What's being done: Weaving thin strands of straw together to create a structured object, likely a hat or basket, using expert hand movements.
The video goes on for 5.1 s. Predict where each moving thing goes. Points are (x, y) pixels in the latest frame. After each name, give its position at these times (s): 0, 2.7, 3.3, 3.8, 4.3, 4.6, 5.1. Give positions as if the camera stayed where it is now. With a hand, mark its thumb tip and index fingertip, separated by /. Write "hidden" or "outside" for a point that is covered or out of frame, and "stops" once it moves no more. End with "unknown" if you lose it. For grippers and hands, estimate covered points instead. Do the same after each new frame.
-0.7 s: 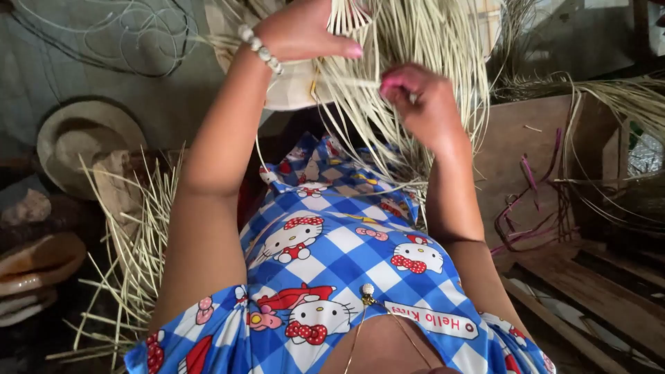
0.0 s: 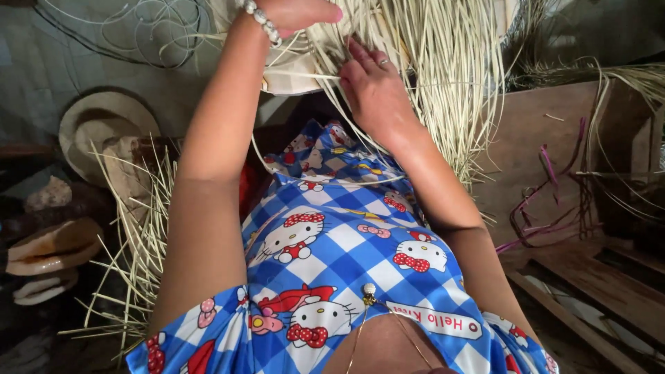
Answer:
partly woven straw piece with loose strands: (364, 36) (357, 41) (358, 43) (357, 48) (348, 46) (351, 46) (347, 52)
left hand: (340, 16)/(328, 1) (343, 14)/(325, 32) (342, 25)/(333, 32) (346, 34)/(346, 40) (340, 31)/(326, 36) (343, 29)/(332, 31) (344, 31)/(339, 37)
right hand: (339, 78)/(346, 80) (345, 6)/(353, 3) unknown

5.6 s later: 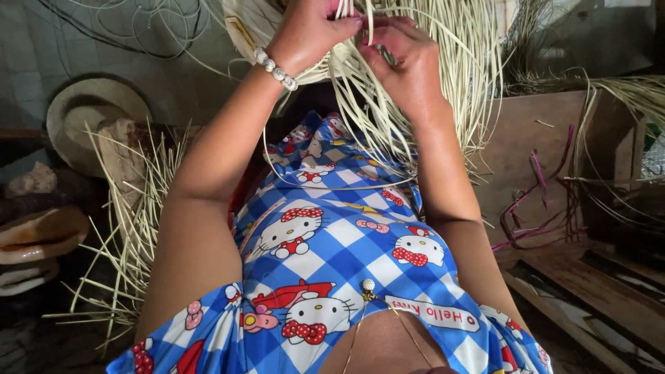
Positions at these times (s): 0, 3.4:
partly woven straw piece with loose strands: (359, 48) (377, 38)
left hand: (358, 20)/(349, 25) (370, 7)/(362, 1)

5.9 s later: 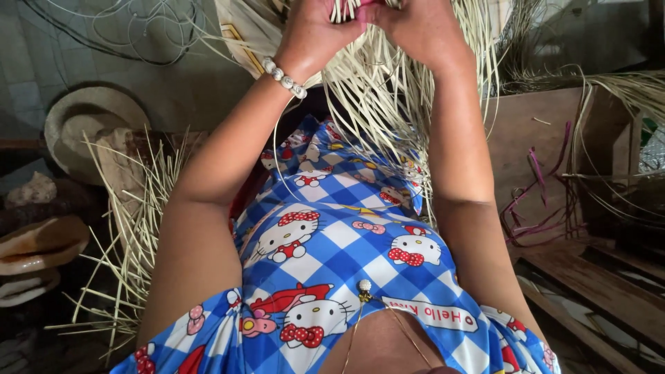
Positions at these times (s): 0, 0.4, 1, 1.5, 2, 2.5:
left hand: (362, 17)/(354, 15) (366, 21)/(352, 32) unknown

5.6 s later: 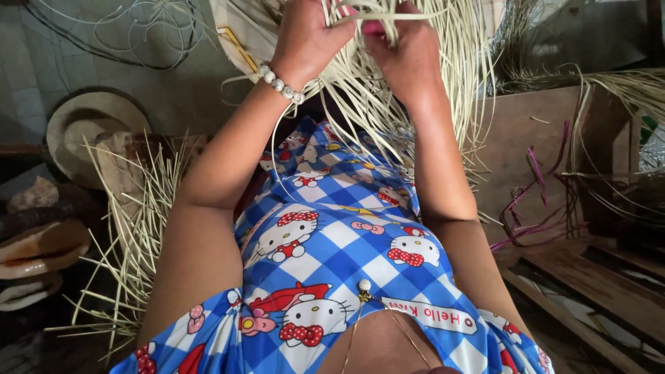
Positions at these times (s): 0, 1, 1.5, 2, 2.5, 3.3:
partly woven straw piece with loose strands: (362, 50) (377, 53) (376, 45) (373, 42) (369, 40) (375, 46)
right hand: (369, 34)/(368, 37) (379, 38)/(393, 27) unknown

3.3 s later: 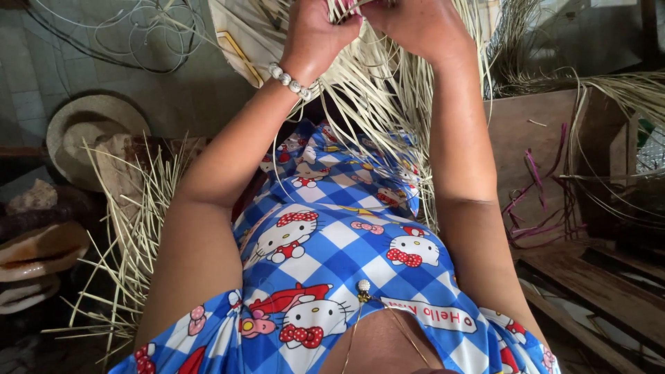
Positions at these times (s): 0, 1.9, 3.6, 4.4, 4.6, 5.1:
partly woven straw piece with loose strands: (372, 48) (364, 47) (366, 51) (375, 39) (387, 31) (379, 30)
left hand: (361, 16)/outside (349, 16)/(335, 18) (357, 20)/(346, 19) (377, 2)/outside (365, 16)/outside outside
right hand: (366, 11)/(369, 4) (374, 13)/(397, 15) (381, 21)/(378, 3) (374, 78)/(378, 29) (440, 51)/(447, 6) (379, 59)/(398, 10)

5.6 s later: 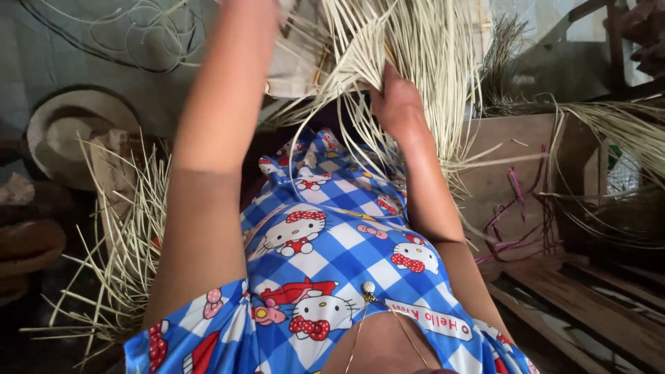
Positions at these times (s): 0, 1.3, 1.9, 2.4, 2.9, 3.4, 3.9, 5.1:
partly woven straw piece with loose strands: (369, 54) (364, 47) (345, 70) (342, 70) (344, 69) (345, 71) (346, 77) (353, 66)
left hand: (368, 2)/outside (336, 50)/(325, 67) (327, 56)/(328, 61) (328, 62)/(329, 60) (315, 52)/(320, 54) (330, 53)/(327, 55) (337, 59)/(337, 54) (333, 56)/(332, 61)
right hand: (373, 88)/(381, 78) (368, 74)/(376, 72) (348, 49)/(338, 41) (323, 40)/(319, 45) (331, 44)/(335, 46) (334, 45)/(334, 44) (333, 68)/(332, 60) (344, 37)/(340, 35)

